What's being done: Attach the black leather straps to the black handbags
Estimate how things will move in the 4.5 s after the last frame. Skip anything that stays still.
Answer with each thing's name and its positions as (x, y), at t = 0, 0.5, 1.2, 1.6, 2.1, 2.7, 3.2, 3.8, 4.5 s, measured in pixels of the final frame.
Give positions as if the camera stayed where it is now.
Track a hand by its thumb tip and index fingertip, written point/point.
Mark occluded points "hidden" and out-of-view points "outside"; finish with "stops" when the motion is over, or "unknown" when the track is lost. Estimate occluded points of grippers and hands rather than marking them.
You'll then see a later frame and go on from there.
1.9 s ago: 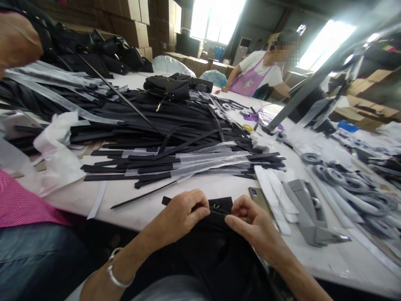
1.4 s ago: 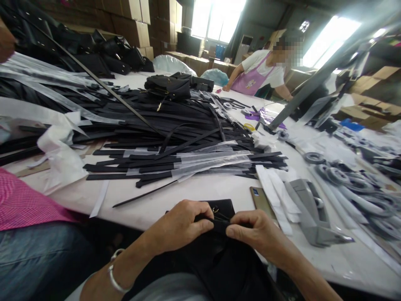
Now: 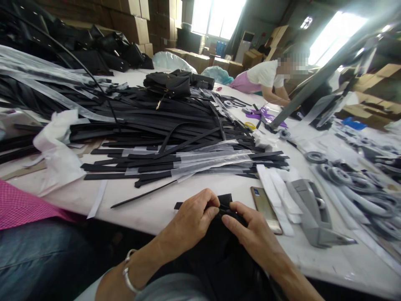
black leather handbag: (219, 255) (216, 255) (222, 258) (221, 257) (222, 253) (242, 206) (235, 203) (259, 233) (244, 226)
black strap with plastic sleeve: (223, 201) (221, 202) (223, 200) (222, 200) (224, 197) (258, 247) (268, 242) (340, 275) outside
left hand: (215, 209)/(218, 210) (214, 214)/(215, 205) (213, 212)/(216, 206) (212, 212)/(215, 204) (214, 206)/(214, 198) (238, 260)/(247, 242) (285, 300)/(272, 257) outside/(389, 262) (257, 194)/(244, 200)
right hand: (225, 217)/(223, 217) (224, 214)/(220, 214) (227, 214)/(222, 211) (225, 213)/(217, 206) (225, 207)/(222, 201) (256, 147)/(256, 156) (256, 143)/(251, 146) outside (268, 222)/(259, 210)

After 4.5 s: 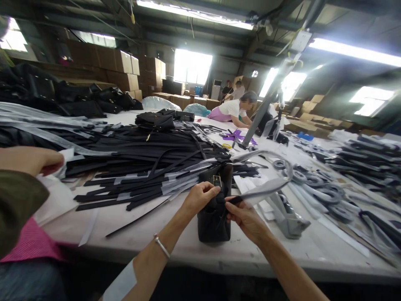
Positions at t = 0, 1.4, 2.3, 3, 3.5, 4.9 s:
black leather handbag: (214, 213) (192, 230) (187, 218) (191, 218) (185, 237) (193, 228)
black strap with plastic sleeve: (285, 171) (263, 149) (258, 153) (232, 151) (203, 193) (212, 206)
left hand: (220, 188)/(215, 196) (182, 213)/(185, 196) (189, 227)/(190, 199) (213, 215)/(216, 200) (210, 202)/(214, 184) (216, 192)/(213, 166)
right hand: (227, 204)/(225, 201) (215, 186)/(214, 185) (197, 196)/(195, 203) (212, 237)/(191, 226) unknown

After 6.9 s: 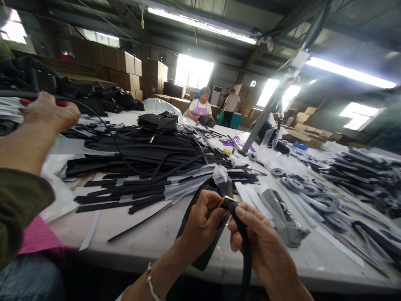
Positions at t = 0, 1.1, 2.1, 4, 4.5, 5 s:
black strap with plastic sleeve: (228, 201) (226, 193) (231, 193) hidden hidden (248, 179)
left hand: (223, 207)/(219, 205) (223, 213)/(229, 207) (227, 208)/(230, 210) unknown

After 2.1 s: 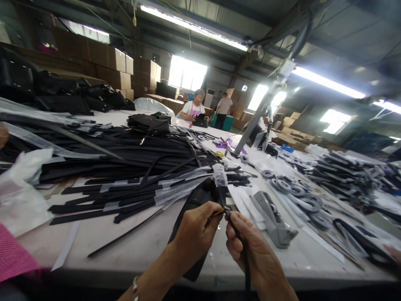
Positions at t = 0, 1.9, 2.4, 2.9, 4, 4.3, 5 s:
black strap with plastic sleeve: (224, 199) hidden hidden (242, 185) (239, 186) (238, 186) (234, 188)

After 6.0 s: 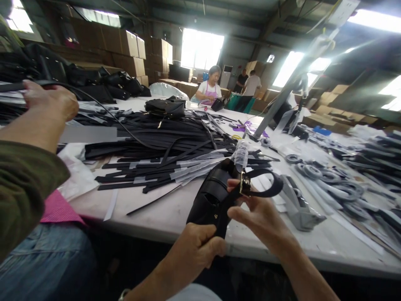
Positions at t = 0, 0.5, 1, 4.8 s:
black leather handbag: (211, 205) (216, 199) (215, 198) hidden
left hand: (221, 244)/(219, 263) (226, 229)/(219, 217) (223, 209)/(221, 204) unknown
right hand: (230, 206)/(230, 190) (232, 222)/(231, 221) (233, 202)/(234, 203) unknown

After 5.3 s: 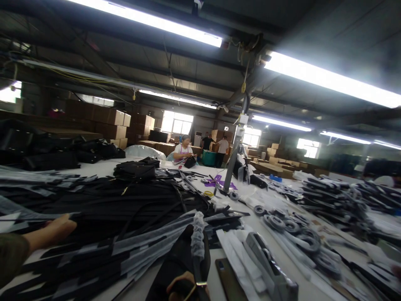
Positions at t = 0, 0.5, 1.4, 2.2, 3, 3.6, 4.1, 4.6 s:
black leather handbag: hidden outside outside outside (171, 300) (164, 298) (170, 298) (170, 298)
black strap with plastic sleeve: (198, 255) (195, 275) (187, 243) (194, 229) (195, 235) (189, 252) (190, 249) (191, 245)
right hand: (161, 293)/(162, 293) (189, 296)/(181, 270) (190, 210)/(181, 220) (200, 227)/(197, 223) (187, 272)/(183, 282) outside outside outside

